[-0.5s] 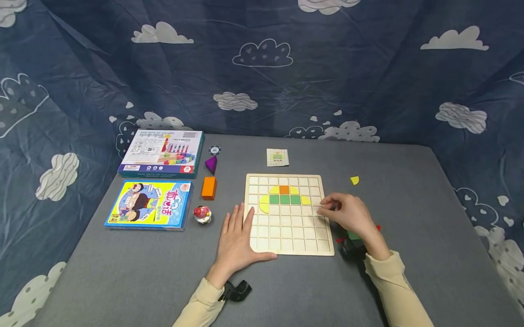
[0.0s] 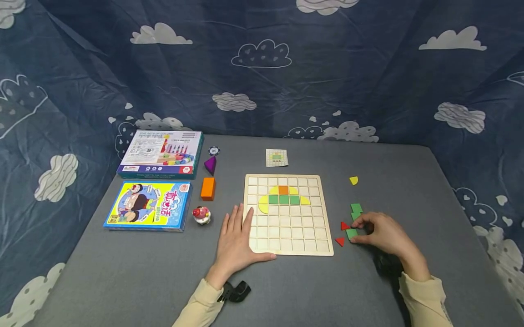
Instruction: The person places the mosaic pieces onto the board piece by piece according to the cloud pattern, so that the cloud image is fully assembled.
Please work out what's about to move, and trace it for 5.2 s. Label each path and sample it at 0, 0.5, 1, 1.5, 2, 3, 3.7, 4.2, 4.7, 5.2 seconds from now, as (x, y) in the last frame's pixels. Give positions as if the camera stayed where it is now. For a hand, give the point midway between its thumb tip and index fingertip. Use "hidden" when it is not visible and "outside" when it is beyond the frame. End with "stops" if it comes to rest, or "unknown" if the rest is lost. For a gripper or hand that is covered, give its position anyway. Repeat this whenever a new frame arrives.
green square tile: (352, 234) (353, 235) (329, 220) (282, 210) (273, 209) stops
green square tile: (356, 208) (356, 208) (356, 208) (356, 208) (356, 208) (356, 208) (355, 207) (354, 206) (342, 202) (300, 203)
right hand: (357, 233) (358, 236) (336, 219) (291, 208) (282, 207) (306, 204) (365, 204) (361, 206) (350, 201) (309, 203)

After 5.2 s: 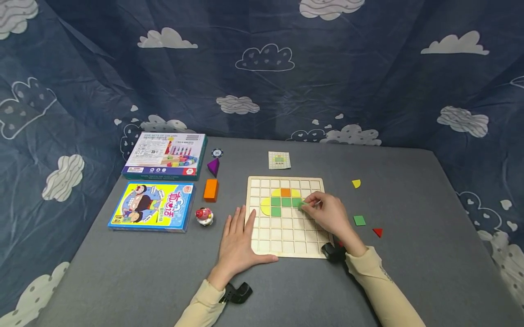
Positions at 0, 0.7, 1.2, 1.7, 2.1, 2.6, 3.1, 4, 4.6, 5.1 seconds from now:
green square tile: (302, 205) (286, 212) stops
green square tile: (359, 221) (359, 221) (359, 221) (359, 221) (359, 221) (358, 220) (351, 216) (298, 212) stops
right hand: (311, 205) (296, 209) (295, 210) (325, 206) (360, 212) (366, 220) (359, 215) (307, 211) (306, 211) (341, 187)

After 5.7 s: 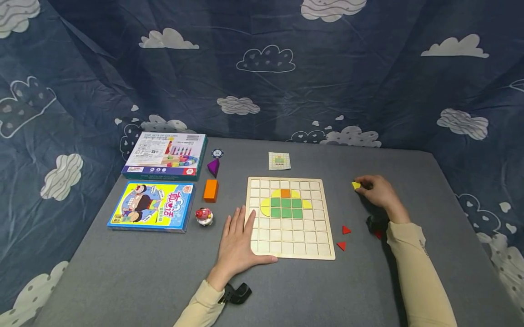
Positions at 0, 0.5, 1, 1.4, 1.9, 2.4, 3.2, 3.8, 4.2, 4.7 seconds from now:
yellow quarter-circle tile: (356, 185) (353, 188) (322, 202) (310, 213) stops
red triangle tile: (346, 230) (346, 230) (346, 230) (346, 230) (346, 230) (346, 230) (339, 231) (338, 229) (335, 229) (290, 221)
right hand: (362, 184) (362, 188) (330, 202) (318, 212) (315, 210) (335, 209) (351, 228) (344, 229) (341, 228) (298, 221)

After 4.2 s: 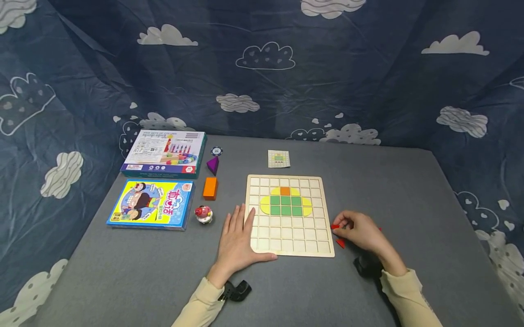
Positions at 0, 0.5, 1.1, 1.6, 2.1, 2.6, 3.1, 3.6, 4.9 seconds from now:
red triangle tile: (335, 227) (290, 219) (275, 221) stops
red triangle tile: (341, 243) (341, 243) (341, 243) (341, 243) (341, 242) (341, 242) (342, 242) (312, 222) (287, 223)
right hand: (340, 226) (298, 219) (282, 221) (283, 220) (318, 224) (346, 241) (347, 243) (319, 224) (296, 221)

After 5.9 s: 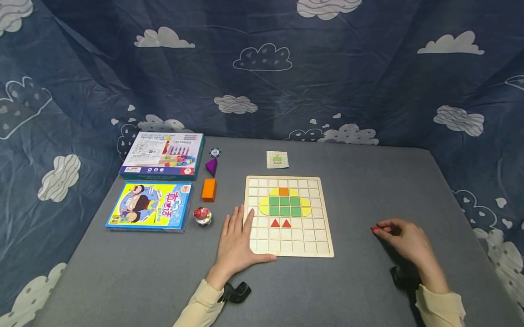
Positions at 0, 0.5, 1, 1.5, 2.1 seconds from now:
red triangle tile: (375, 230) (379, 232) (362, 225) (310, 218) (296, 224)
right hand: (382, 228) (382, 233) (369, 226) (316, 220) (303, 221)

